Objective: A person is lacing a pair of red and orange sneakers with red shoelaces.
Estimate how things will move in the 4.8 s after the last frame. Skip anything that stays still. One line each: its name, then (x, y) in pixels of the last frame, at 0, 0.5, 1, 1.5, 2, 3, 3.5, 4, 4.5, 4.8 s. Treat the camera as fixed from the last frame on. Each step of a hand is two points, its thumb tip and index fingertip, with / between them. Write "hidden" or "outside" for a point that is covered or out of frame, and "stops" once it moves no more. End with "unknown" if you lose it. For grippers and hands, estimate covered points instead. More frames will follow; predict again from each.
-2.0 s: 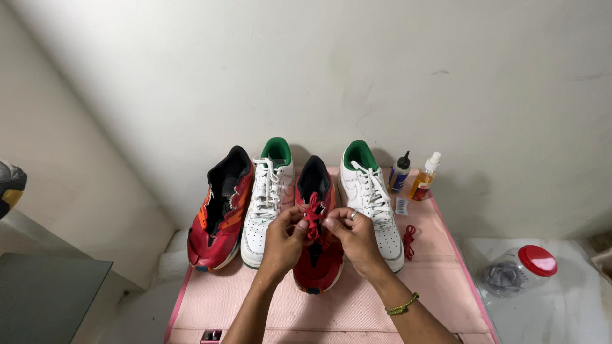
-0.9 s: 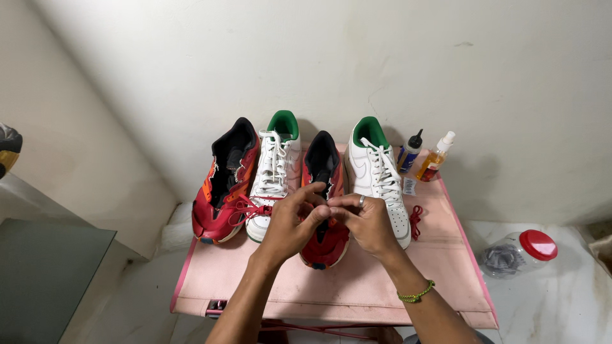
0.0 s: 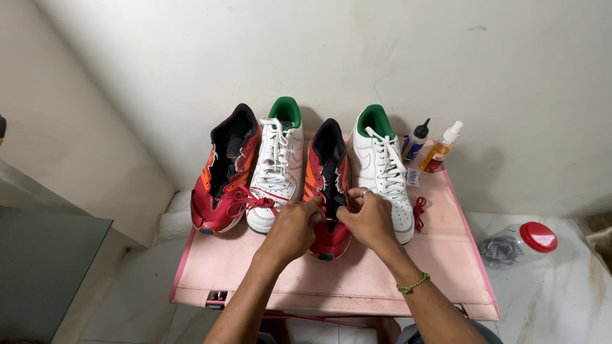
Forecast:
left hand: (319, 216)/(322, 216) (299, 208)/(301, 203) (300, 209)/(304, 207) (304, 211)/(311, 208) (300, 212)/(309, 208) (305, 213)/(311, 209) (300, 213)/(309, 213) (308, 207)/(312, 204) (311, 209)/(309, 208) (312, 212)/(310, 205)
right hand: (337, 211)/(349, 197) (353, 195)/(351, 190) (368, 185)/(367, 179) (338, 207)/(336, 200) (325, 220)/(324, 209) (322, 219)/(320, 211) (322, 215)/(319, 206) (321, 214)/(320, 208) (323, 214)/(323, 206) (326, 214)/(325, 207)

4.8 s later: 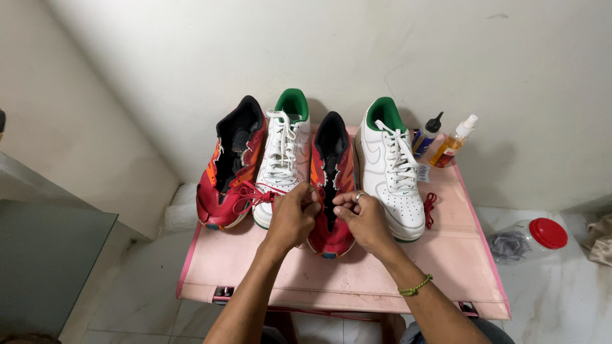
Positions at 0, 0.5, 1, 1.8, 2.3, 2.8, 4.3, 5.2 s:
left hand: (319, 208)/(317, 201) (335, 215)/(338, 195) (327, 204)/(333, 199) (336, 205)/(339, 206) (337, 208)/(341, 205) (336, 208)/(339, 208) stops
right hand: (333, 210)/(331, 203) (338, 208)/(335, 205) (337, 213)/(338, 202) (348, 208)/(355, 196) (347, 208)/(355, 197) (345, 210)/(350, 200) stops

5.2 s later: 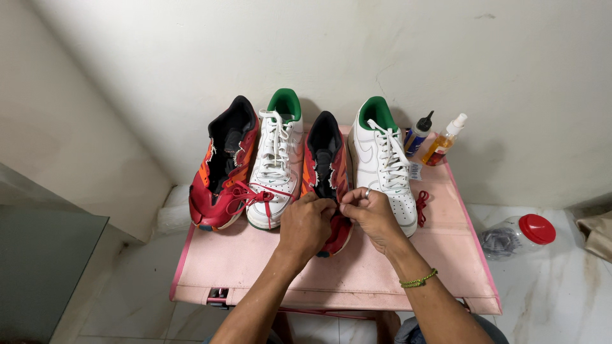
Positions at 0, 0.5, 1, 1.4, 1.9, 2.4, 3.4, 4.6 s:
left hand: (332, 209)/(333, 208) (332, 210)/(333, 209) (333, 210)/(334, 209) (332, 212)/(333, 209) (328, 216)/(332, 201) (325, 216)/(325, 200) (313, 208)/(321, 201) (318, 207)/(306, 227)
right hand: (339, 208)/(344, 201) (339, 210)/(343, 200) (341, 212)/(344, 196) (340, 210)/(341, 197) (355, 203)/(350, 198) (346, 207)/(342, 202) (351, 208)/(350, 216) (346, 200)/(353, 199)

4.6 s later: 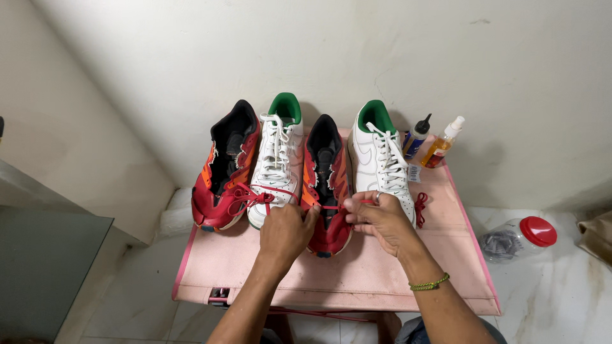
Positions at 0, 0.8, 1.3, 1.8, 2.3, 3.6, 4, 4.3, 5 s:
left hand: (317, 209)/(306, 228) (327, 216)/(311, 221) (327, 213)/(303, 208) (327, 210)/(318, 214) (325, 207)/(308, 209) (310, 199)/(313, 209) (308, 197)/(314, 205) stops
right hand: (345, 201)/(352, 201) (346, 205)/(347, 207) (358, 196)/(379, 171) (344, 212)/(355, 223) (340, 205)/(346, 209) (360, 195)/(356, 203) (334, 203)/(344, 204) (345, 200)/(343, 204) (335, 205)/(346, 202)

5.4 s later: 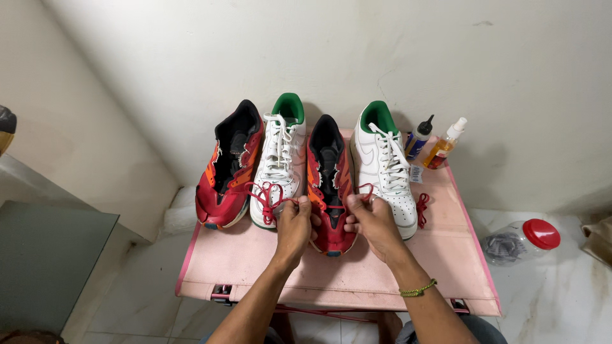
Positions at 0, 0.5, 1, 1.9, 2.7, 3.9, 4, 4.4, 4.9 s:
red shoelace: (275, 204) (273, 203) (276, 187) (291, 200) (294, 187) (287, 193) (289, 193) (331, 199) (330, 200)
left hand: (304, 197)/(312, 207) (304, 191)/(309, 200) (268, 178)/(276, 183) (323, 191)/(341, 189) (307, 181)/(311, 181) (326, 200)/(328, 196) (328, 202)/(329, 198) (269, 174)/(267, 173) (295, 184)/(292, 182)
right hand: (352, 195)/(351, 199) (354, 196)/(358, 191) (354, 198)/(351, 199) (327, 206)/(342, 174) (344, 209)/(336, 206) (337, 203)/(340, 179) (335, 205)/(332, 202) (406, 183)/(405, 178) (362, 186)/(359, 187)

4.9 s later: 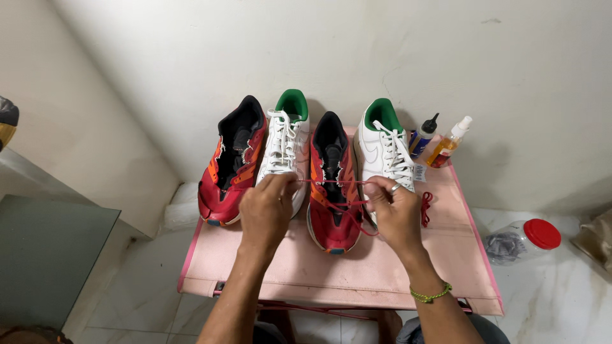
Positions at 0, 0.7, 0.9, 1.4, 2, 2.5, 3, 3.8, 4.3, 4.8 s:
left hand: (299, 182)/(297, 180) (286, 216)/(293, 194) (325, 213)/(322, 201) (344, 248)/(343, 242) (323, 237)/(327, 229) (336, 201)/(314, 219) (348, 245)/(335, 237) (333, 209)/(318, 217) (334, 220)/(299, 173) (334, 220)/(325, 193)
right hand: (367, 185)/(364, 186) (355, 197)/(350, 200) (361, 207)/(359, 220) (370, 189)/(365, 194) (357, 196)/(362, 199) (354, 206)/(356, 208) (359, 204)/(359, 208) (357, 190)/(358, 198) (367, 189)/(364, 197) (359, 192)/(356, 196)

